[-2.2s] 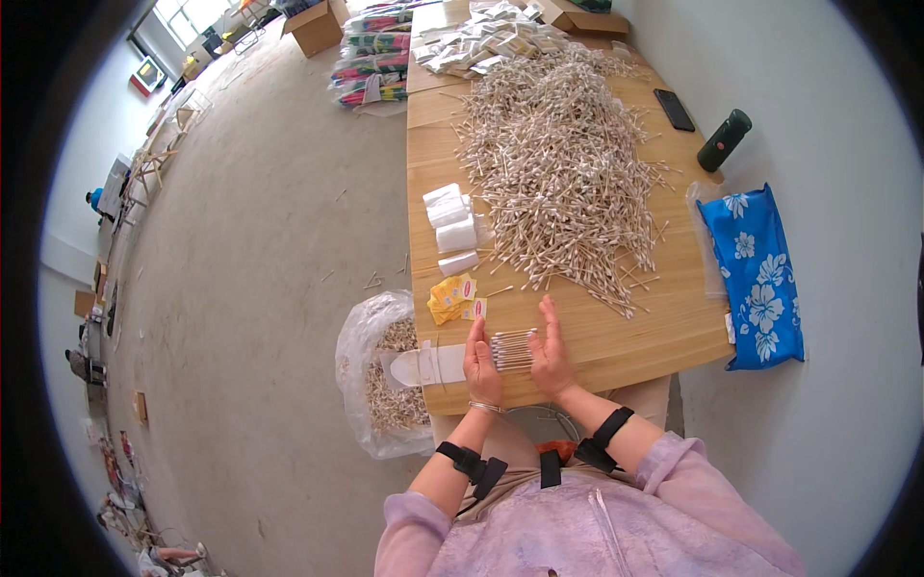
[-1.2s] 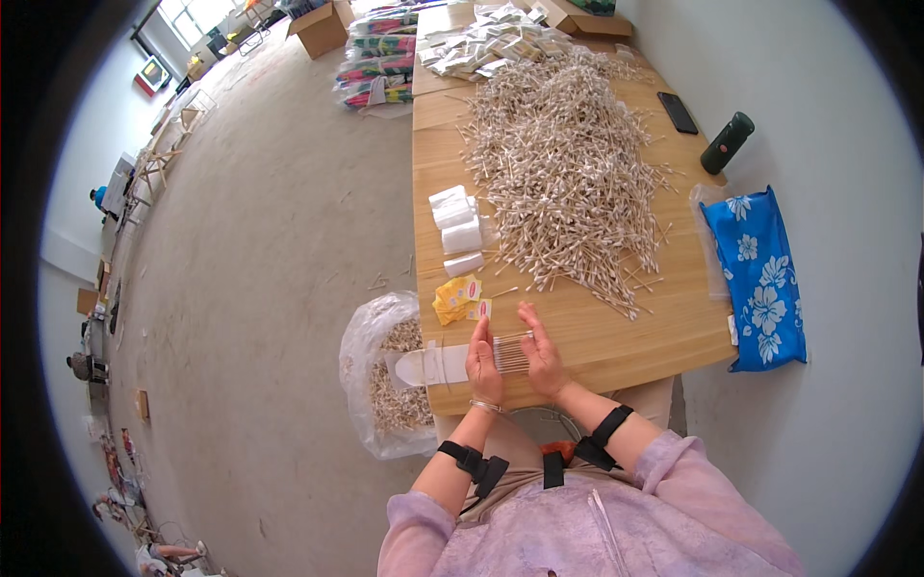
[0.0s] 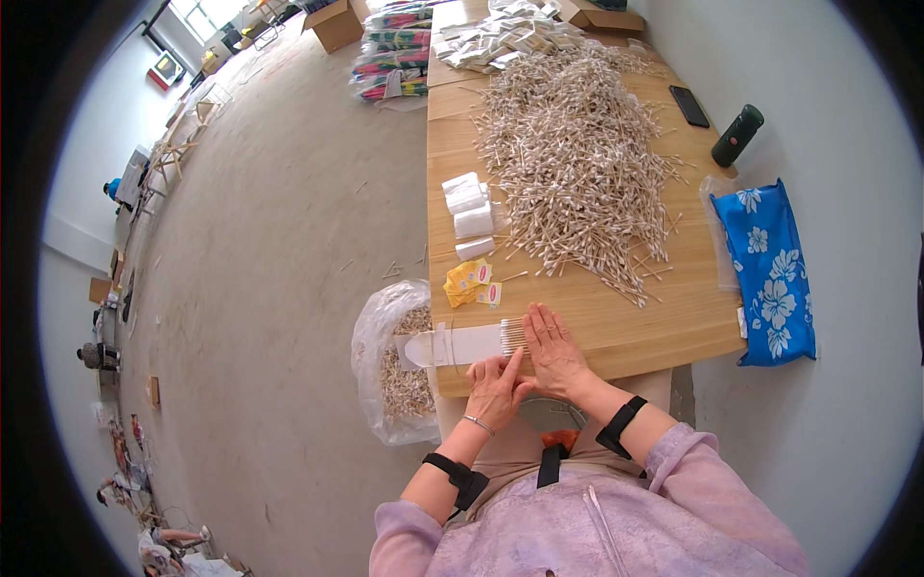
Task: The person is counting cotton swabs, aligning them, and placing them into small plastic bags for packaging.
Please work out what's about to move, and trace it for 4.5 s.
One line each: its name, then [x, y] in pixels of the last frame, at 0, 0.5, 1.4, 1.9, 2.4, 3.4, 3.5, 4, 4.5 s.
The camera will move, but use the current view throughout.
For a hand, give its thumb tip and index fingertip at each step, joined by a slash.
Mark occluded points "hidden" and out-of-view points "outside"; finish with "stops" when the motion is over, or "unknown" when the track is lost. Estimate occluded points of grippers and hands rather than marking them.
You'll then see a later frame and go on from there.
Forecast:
left hand: [530, 386]/[519, 351] [533, 383]/[517, 347] [531, 373]/[516, 339] [529, 369]/[515, 335] [525, 361]/[513, 328] [517, 356]/[511, 326] [510, 344]/[505, 321] [499, 325]/[498, 317] [508, 337]/[506, 321]

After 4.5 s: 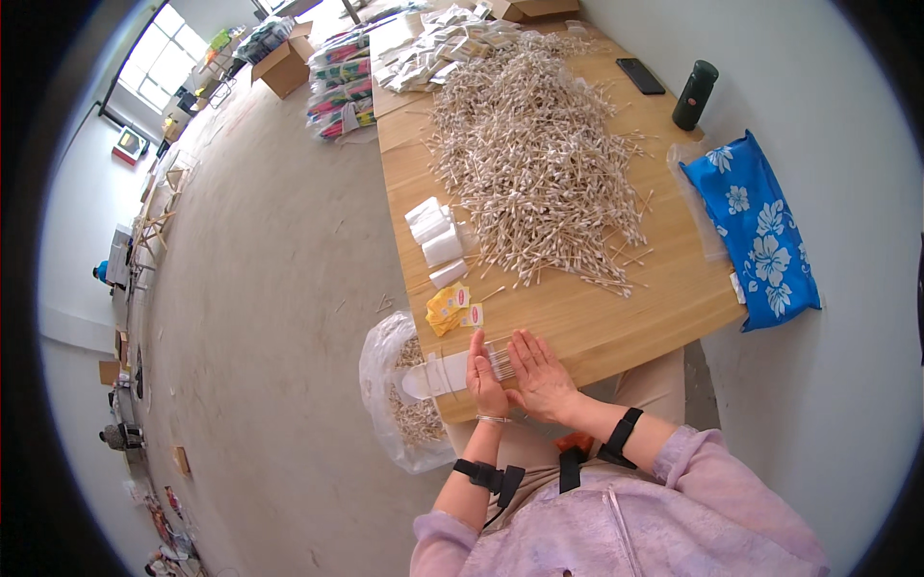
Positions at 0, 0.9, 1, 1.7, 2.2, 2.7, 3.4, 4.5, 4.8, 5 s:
bunch of aligned cotton swabs: [500, 359] [503, 362] [504, 362] [499, 363] [484, 362] [477, 363] [469, 366] [450, 374] [440, 376] [436, 378]
left hand: [501, 353]/[495, 338] [493, 363]/[489, 349] [492, 361]/[488, 348] [481, 353]/[481, 340] [466, 348]/[469, 333] [454, 351]/[461, 334] [458, 360]/[460, 342] [441, 397]/[431, 359] [441, 397]/[430, 360] [434, 385]/[409, 357]

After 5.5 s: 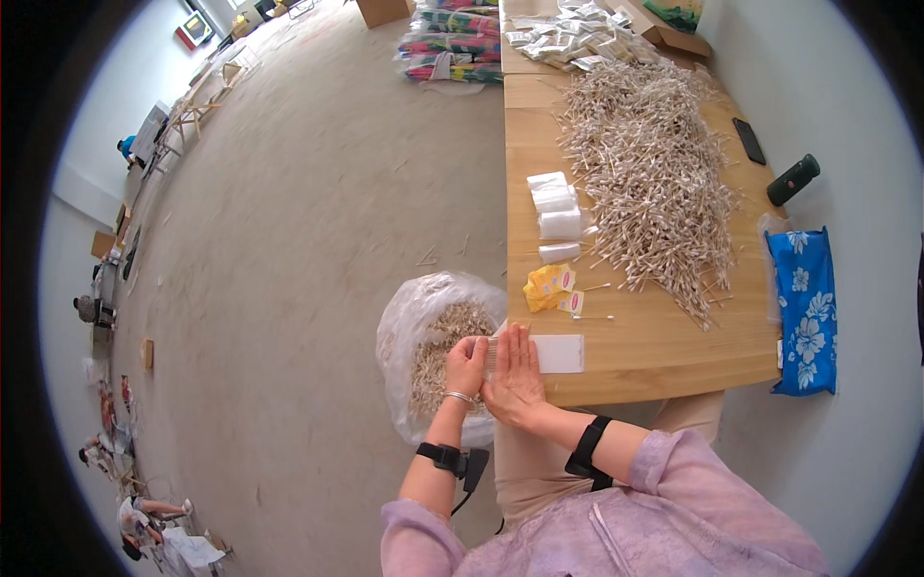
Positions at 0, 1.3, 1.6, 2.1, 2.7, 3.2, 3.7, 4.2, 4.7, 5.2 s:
yellow label card: [562, 278] hidden [565, 277] [544, 330] [521, 350] [507, 355] stops
right hand: [483, 382]/[508, 332] [551, 304]/[559, 281] [563, 288]/[567, 270] [549, 318]/[548, 317] [527, 342]/[526, 341] [521, 343]/[526, 338] [520, 359]/[522, 349] [513, 378]/[532, 332] unknown

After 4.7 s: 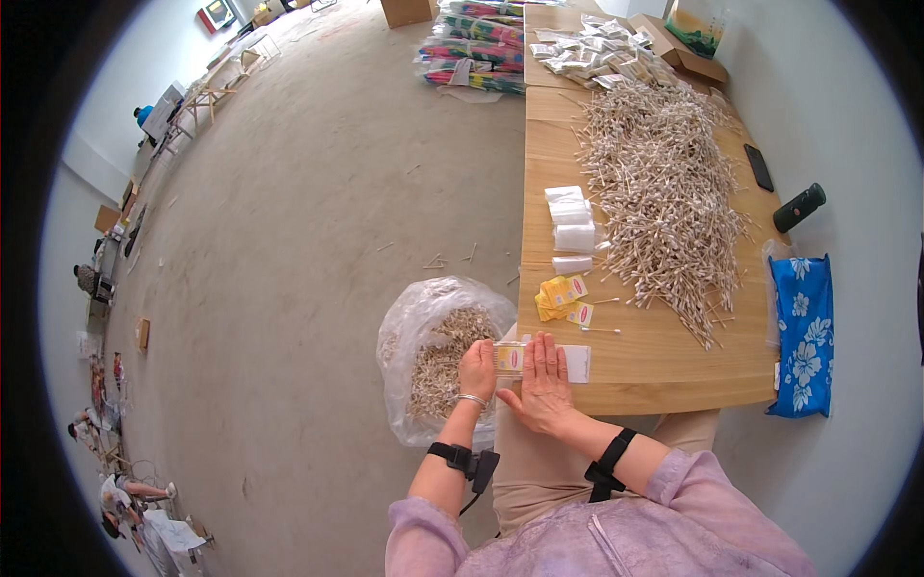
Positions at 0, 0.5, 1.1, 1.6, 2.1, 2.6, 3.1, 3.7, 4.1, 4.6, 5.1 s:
yellow label card: [580, 313] [580, 313] [580, 313] [580, 313] [580, 313] [578, 314] [590, 314] [587, 318] [584, 322] [553, 294] [557, 297]
left hand: [487, 339]/[492, 350] [487, 338]/[491, 351] [488, 338]/[490, 349] [487, 339]/[491, 348] [485, 339]/[490, 350] [530, 338]/[523, 313] [559, 317]/[561, 302] [558, 336]/[529, 300] [580, 377]/[565, 340] stops

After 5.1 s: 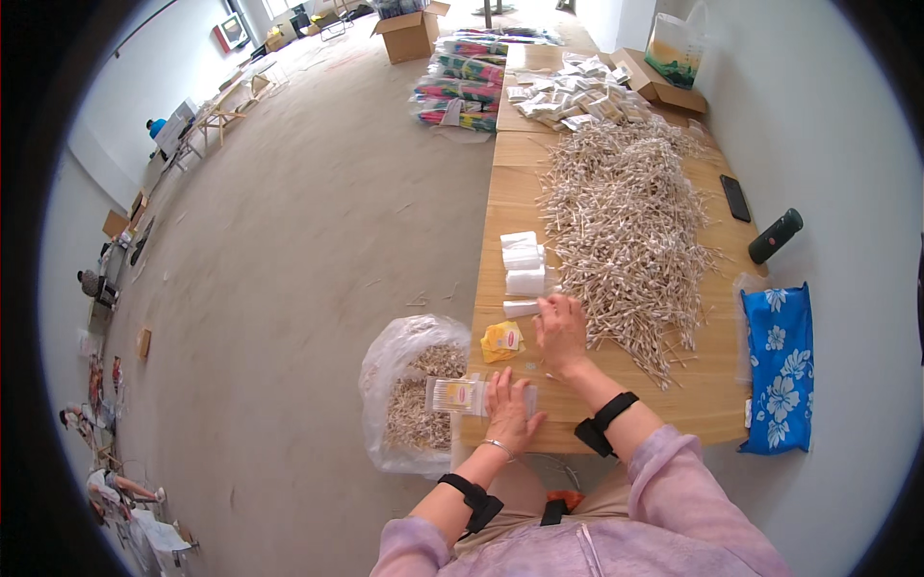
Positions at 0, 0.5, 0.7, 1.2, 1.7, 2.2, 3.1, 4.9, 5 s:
small bunch of cotton swabs: hidden [559, 365] [568, 377] [606, 380] [570, 382] [586, 389] [575, 391] [564, 396] [564, 396]
left hand: [541, 414]/[526, 380] [539, 414]/[523, 378] [545, 407]/[536, 372] [555, 393]/[560, 388] [550, 406]/[556, 395] [556, 398]/[559, 379] [553, 402]/[554, 392] [457, 425]/[454, 429] [456, 425]/[454, 428]
right hand: [533, 327]/[538, 305] [580, 355]/[576, 349] [589, 378]/[585, 368] [613, 369]/[625, 353] [591, 380]/[589, 369] [628, 351]/[624, 339] [591, 363]/[593, 360] [582, 362]/[582, 358] [578, 363]/[578, 359]

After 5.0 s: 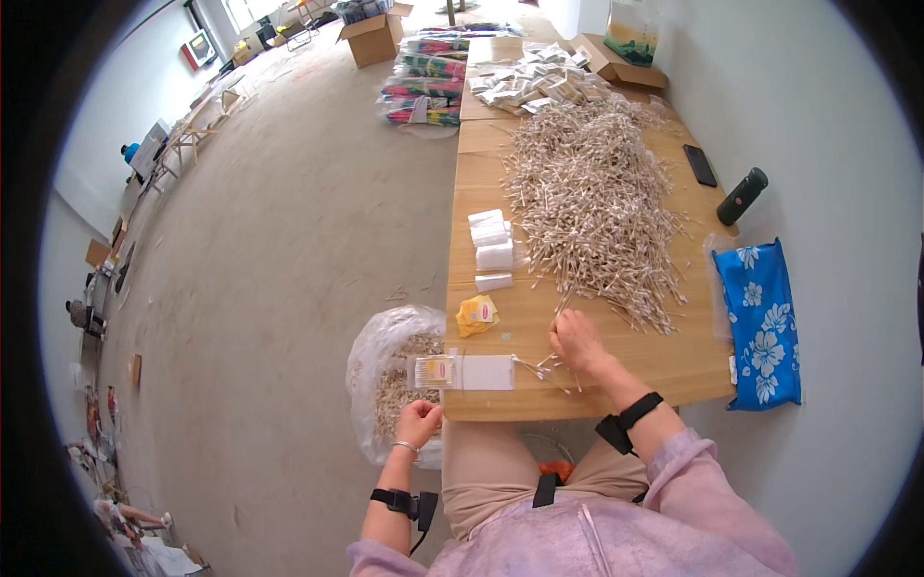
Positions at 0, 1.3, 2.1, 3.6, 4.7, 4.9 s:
small bunch of cotton swabs: [547, 368] [547, 368] [554, 370] [546, 361] [528, 358] [533, 358]
left hand: [442, 407]/[440, 410] [403, 417]/[401, 413] [523, 370]/[526, 366] [524, 377]/[525, 360] [529, 343]/[530, 340] [522, 339]/[523, 344]
right hand: [555, 334]/[555, 330] [536, 331]/[523, 317] [580, 386]/[588, 373] [572, 346]/[595, 332] [538, 359]/[540, 360] [538, 363]/[539, 364]

